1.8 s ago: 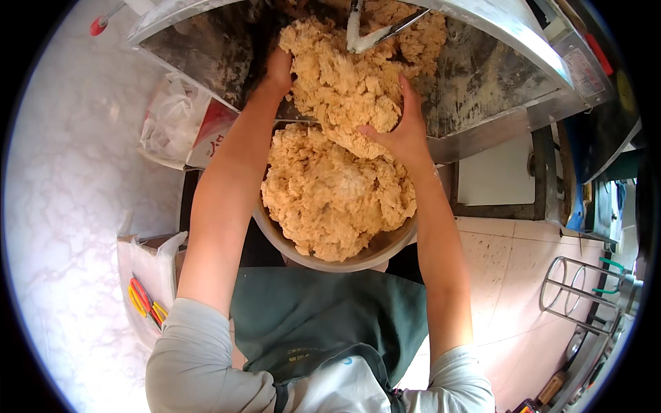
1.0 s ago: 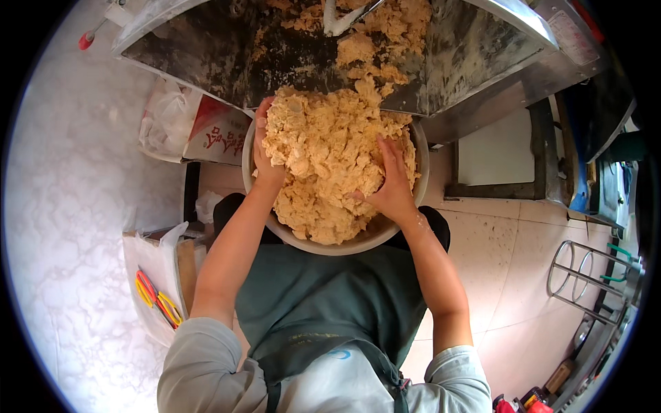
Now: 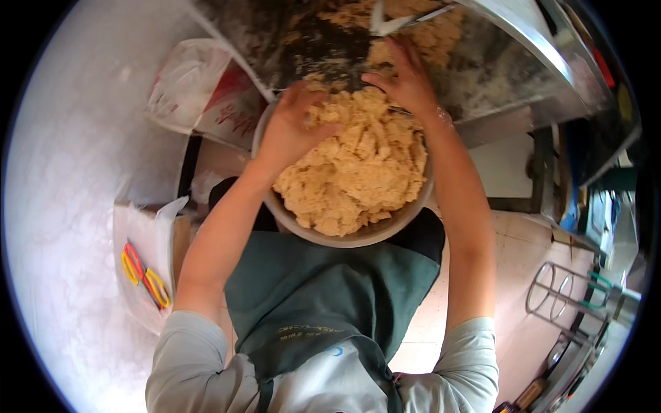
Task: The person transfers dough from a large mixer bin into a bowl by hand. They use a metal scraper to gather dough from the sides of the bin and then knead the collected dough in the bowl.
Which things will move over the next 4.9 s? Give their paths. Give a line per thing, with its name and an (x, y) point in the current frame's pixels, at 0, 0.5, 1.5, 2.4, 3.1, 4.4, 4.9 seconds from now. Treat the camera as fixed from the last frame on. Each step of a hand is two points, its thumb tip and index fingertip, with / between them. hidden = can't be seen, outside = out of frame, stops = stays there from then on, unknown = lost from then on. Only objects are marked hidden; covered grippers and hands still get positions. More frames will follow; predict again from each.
large mass of yellow dough: (356, 139) (336, 133) (332, 135) (335, 141) (317, 138) stops
small lump of dough: (380, 54) (390, 59) (395, 82) hidden hidden hidden hidden
left hand: (338, 127)/(325, 93) (314, 132)/(299, 112) (303, 155)/(300, 122) (293, 153)/(287, 121) (253, 116)/(255, 113) (249, 150)/(245, 147) (261, 155)/(260, 153)
right hand: (369, 75)/(393, 39) (378, 73)/(390, 44) (391, 86)/(396, 68) (362, 229)/(367, 211) (377, 222)/(378, 212) (386, 215)/(384, 210) (394, 212)/(393, 204)

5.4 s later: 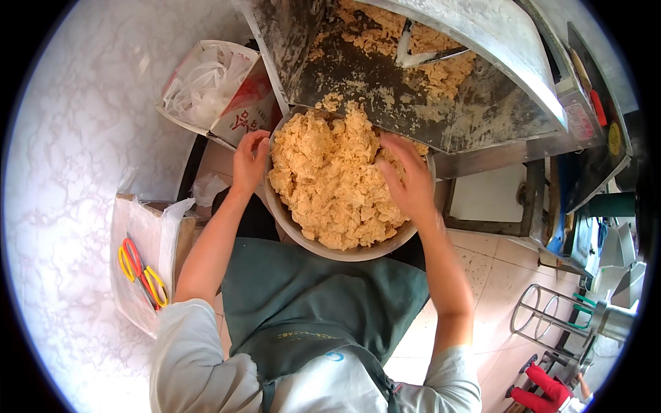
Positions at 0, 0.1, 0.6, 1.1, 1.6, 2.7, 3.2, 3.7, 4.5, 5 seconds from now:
large mass of yellow dough: (325, 155) (325, 155) (325, 156) (328, 161) (329, 161) (330, 166) (332, 158) (347, 157) (355, 165) (369, 172)
left hand: (264, 142)/(265, 135) (264, 137)/(267, 129) (272, 131)/(284, 125) (309, 145)/(306, 118) (315, 153)/(317, 127) (316, 143)/(305, 113) (310, 146)/(300, 115) (351, 205)/(369, 165) (353, 176)/(372, 136) (368, 193)/(400, 158)
right hand: (381, 164)/(382, 142) (362, 124)/(360, 104) (339, 120)/(331, 120) (345, 162)/(339, 148) (346, 158)/(341, 135) (336, 154)/(341, 127) (360, 162)/(357, 139) (369, 204)/(385, 161) (368, 176)/(377, 132) (407, 170)/(421, 151)

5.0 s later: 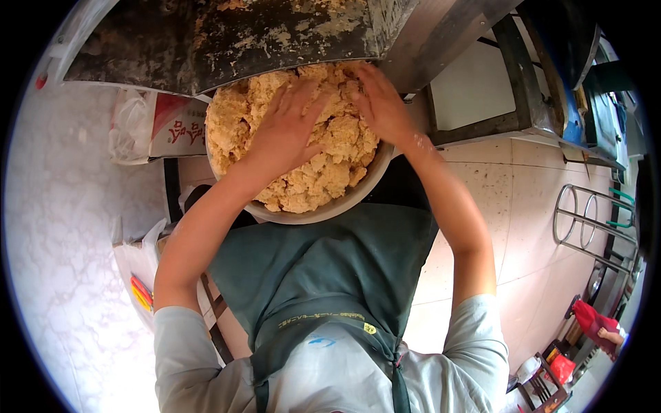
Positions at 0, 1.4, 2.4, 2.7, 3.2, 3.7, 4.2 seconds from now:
large mass of yellow dough: (310, 119) (296, 127) (302, 136) (305, 136) (303, 128) (296, 128) (295, 129)
left hand: (313, 142)/(324, 89) (292, 102)/(297, 72) (307, 92)/(307, 74) (303, 94)/(305, 72) (299, 91)/(299, 65) (278, 98)/(296, 78) (265, 72)/(277, 39)
right hand: (348, 99)/(357, 71) (322, 70)/(327, 55) (319, 88)/(331, 62) (320, 88)/(332, 65) (320, 86)/(334, 55) (341, 96)/(346, 66) (329, 1)/outside

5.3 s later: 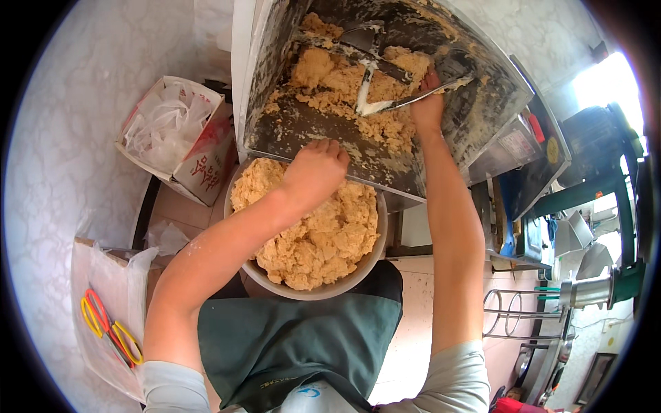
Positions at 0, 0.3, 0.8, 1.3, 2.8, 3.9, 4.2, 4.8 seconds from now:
crumbly clump of dough: (356, 103) (356, 103) (356, 103) (356, 103) (356, 103) (356, 118) (350, 124) (366, 132)
left hand: (326, 171)/(337, 154) (327, 170)/(337, 152) (330, 171)/(339, 155) (328, 172)/(339, 152) (312, 119)/(287, 93) (331, 87)/(322, 75) (323, 97)/(314, 87) (332, 158)/(333, 94)
right hand: (424, 83)/(432, 71) (406, 110)/(413, 96) (416, 90)/(423, 74) (403, 108)/(425, 103) (382, 94)/(391, 99) (386, 93)/(390, 97) (377, 108)/(377, 110) (394, 111)/(396, 108)

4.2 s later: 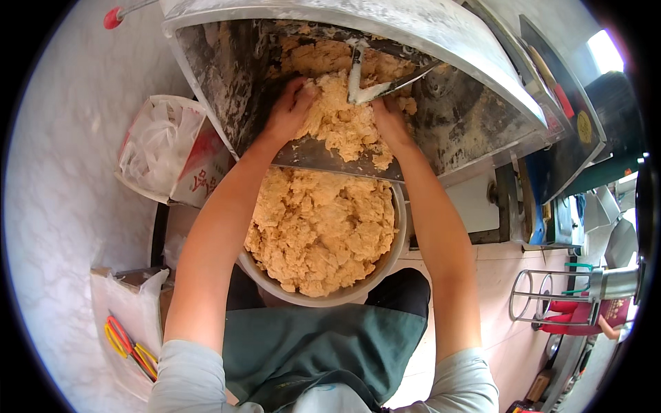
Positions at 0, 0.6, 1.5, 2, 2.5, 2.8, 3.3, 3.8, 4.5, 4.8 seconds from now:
crumbly clump of dough: (341, 116) (367, 124) (354, 121) (349, 151) (331, 229) (330, 231) (332, 239) (340, 261) (331, 280) (322, 274)
left hand: (311, 88)/(302, 77) (332, 153)/(321, 83) (337, 149)/(331, 84) (324, 184)/(325, 114) (314, 272)/(306, 215) (311, 275)/(308, 223) (323, 269)/(331, 220) (326, 298)/(339, 231) (325, 295)/(332, 258) (310, 289)/(310, 252)
right hand: (375, 90)/(378, 92) (395, 91)/(398, 86) (369, 93)/(372, 82) (347, 141)/(360, 124) (328, 246)/(340, 216) (323, 252)/(343, 219) (324, 234)/(326, 213) (337, 252)/(339, 234) (333, 281)/(330, 261) (331, 286)/(335, 254)

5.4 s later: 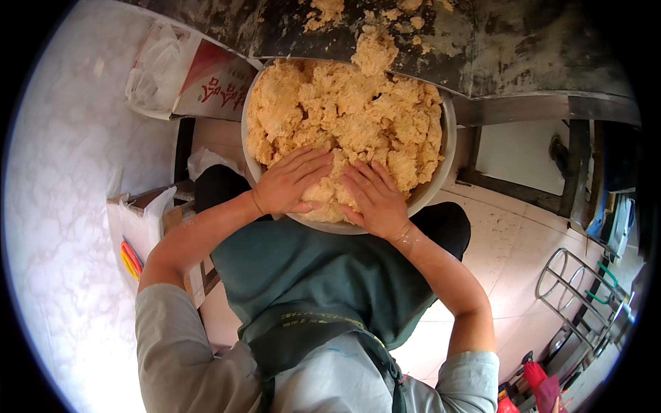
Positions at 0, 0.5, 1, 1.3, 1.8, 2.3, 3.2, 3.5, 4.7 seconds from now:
small lump of dough: (374, 51) (374, 51) (376, 83) (357, 141) (291, 154) (283, 167) hidden hidden hidden
small scrap of dough: (325, 11) (325, 11) (320, 23) (289, 147) (272, 178) hidden hidden hidden hidden
left hand: (319, 206)/(329, 164) (331, 136)/(337, 98) (323, 32)/(347, 20) (289, 156)/(298, 134) (278, 182)/(273, 160) (276, 177)/(272, 164) outside outside outside
right hand: (345, 205)/(346, 175) (362, 118)/(378, 71) (376, 94)/(369, 69) (351, 144)/(348, 123) (301, 168)/(290, 140) (297, 174)/(296, 163) (426, 24)/(449, 13) (427, 22)/(446, 12) outside

